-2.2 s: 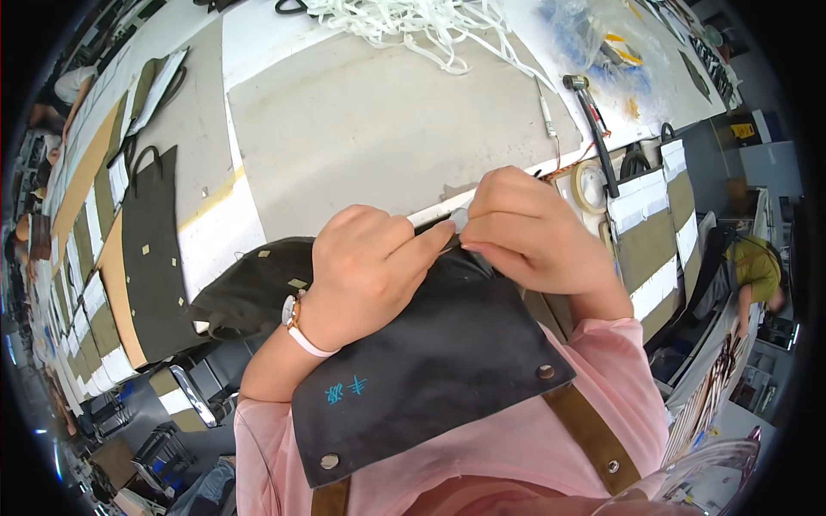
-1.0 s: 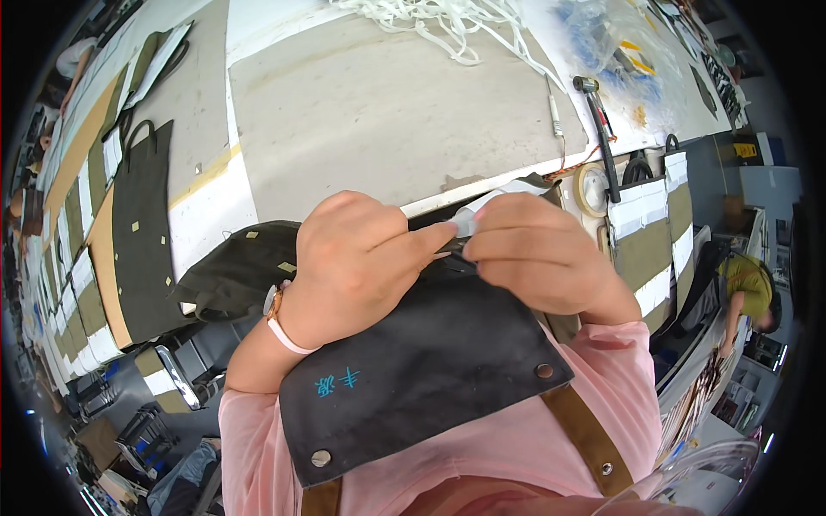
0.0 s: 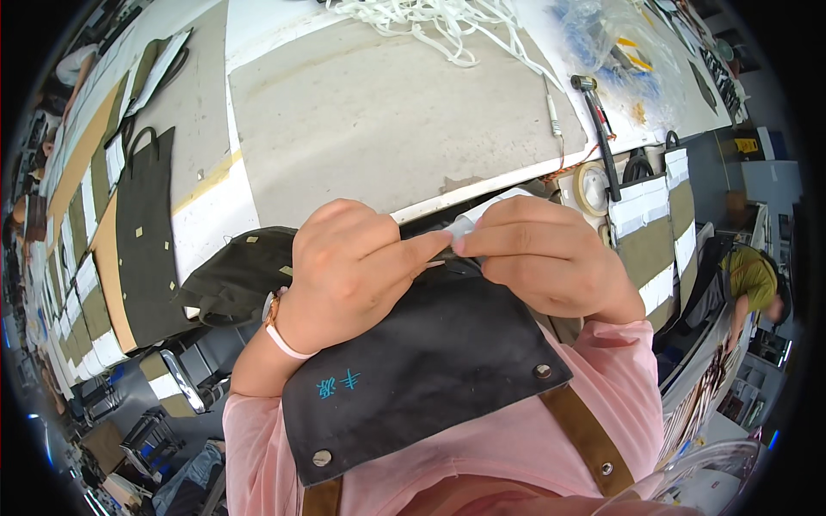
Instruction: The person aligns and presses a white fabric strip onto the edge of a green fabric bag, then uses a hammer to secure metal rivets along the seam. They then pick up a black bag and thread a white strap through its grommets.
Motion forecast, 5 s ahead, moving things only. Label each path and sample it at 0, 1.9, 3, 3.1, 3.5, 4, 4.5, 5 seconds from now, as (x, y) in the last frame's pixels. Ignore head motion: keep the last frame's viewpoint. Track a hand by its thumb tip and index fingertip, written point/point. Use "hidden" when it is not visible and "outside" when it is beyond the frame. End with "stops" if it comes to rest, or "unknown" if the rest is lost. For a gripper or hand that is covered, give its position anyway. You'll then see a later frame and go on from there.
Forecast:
right hand: (493, 277)/(493, 269) (481, 281)/(484, 278) (483, 285)/(488, 285) (486, 288)/(489, 285) (452, 266)/(450, 260) (456, 265)/(453, 249) (468, 264)/(457, 253) (476, 266)/(446, 256)

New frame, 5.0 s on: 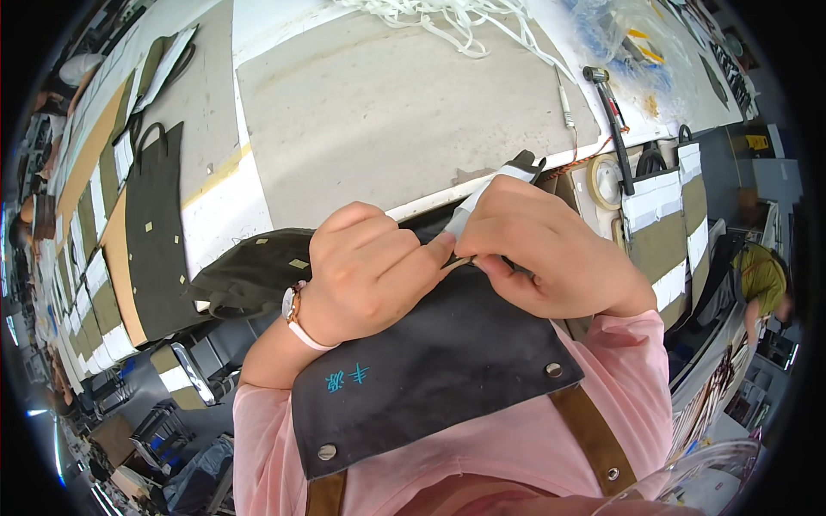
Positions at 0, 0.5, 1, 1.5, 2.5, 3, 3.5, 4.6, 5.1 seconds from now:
dark green fabric bag panel with handles: (281, 263) (281, 263) (281, 260) (280, 264) (284, 268) (284, 269) (277, 266) (410, 180) (395, 180)
left hand: (442, 254)/(442, 246) (437, 265)/(424, 258) (448, 260)/(440, 239) (419, 249)/(420, 239) (425, 248)/(435, 234) (429, 252)/(429, 245) (428, 233)/(417, 237) (337, 132)/(313, 153) (343, 141)/(322, 153)
right hand: (489, 259)/(458, 248) (490, 261)/(458, 260) (506, 268)/(493, 264) (513, 198)/(514, 182) (469, 265)/(467, 254) (474, 259)/(472, 249) (492, 212)/(484, 190) (476, 63)/(509, 85) (415, 162)/(407, 111)

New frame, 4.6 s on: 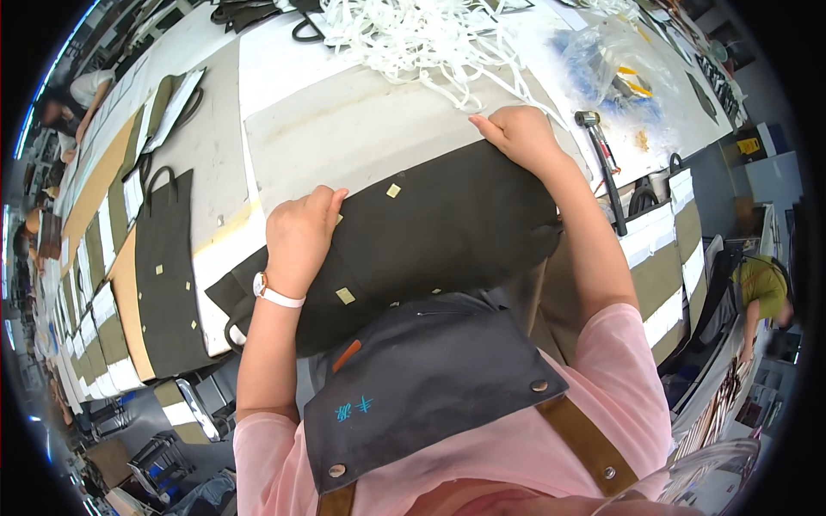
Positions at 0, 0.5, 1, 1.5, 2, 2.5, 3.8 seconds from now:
dark green fabric bag panel with handles: (413, 239) (399, 237) (387, 244) (368, 256) (362, 259) (288, 259) (334, 219)
left hand: (343, 193)/(321, 213) (348, 198)/(328, 210) (331, 207)/(314, 218) (233, 252)/(228, 274) (243, 282)/(238, 267) (135, 308)/(123, 295) (315, 319)/(308, 292)
right hand: (473, 120)/(505, 139) (417, 219)/(408, 169) (404, 234)/(408, 175) (477, 176)/(486, 136) (497, 171)/(487, 135) (525, 117)/(527, 106) (342, 288)/(336, 283)

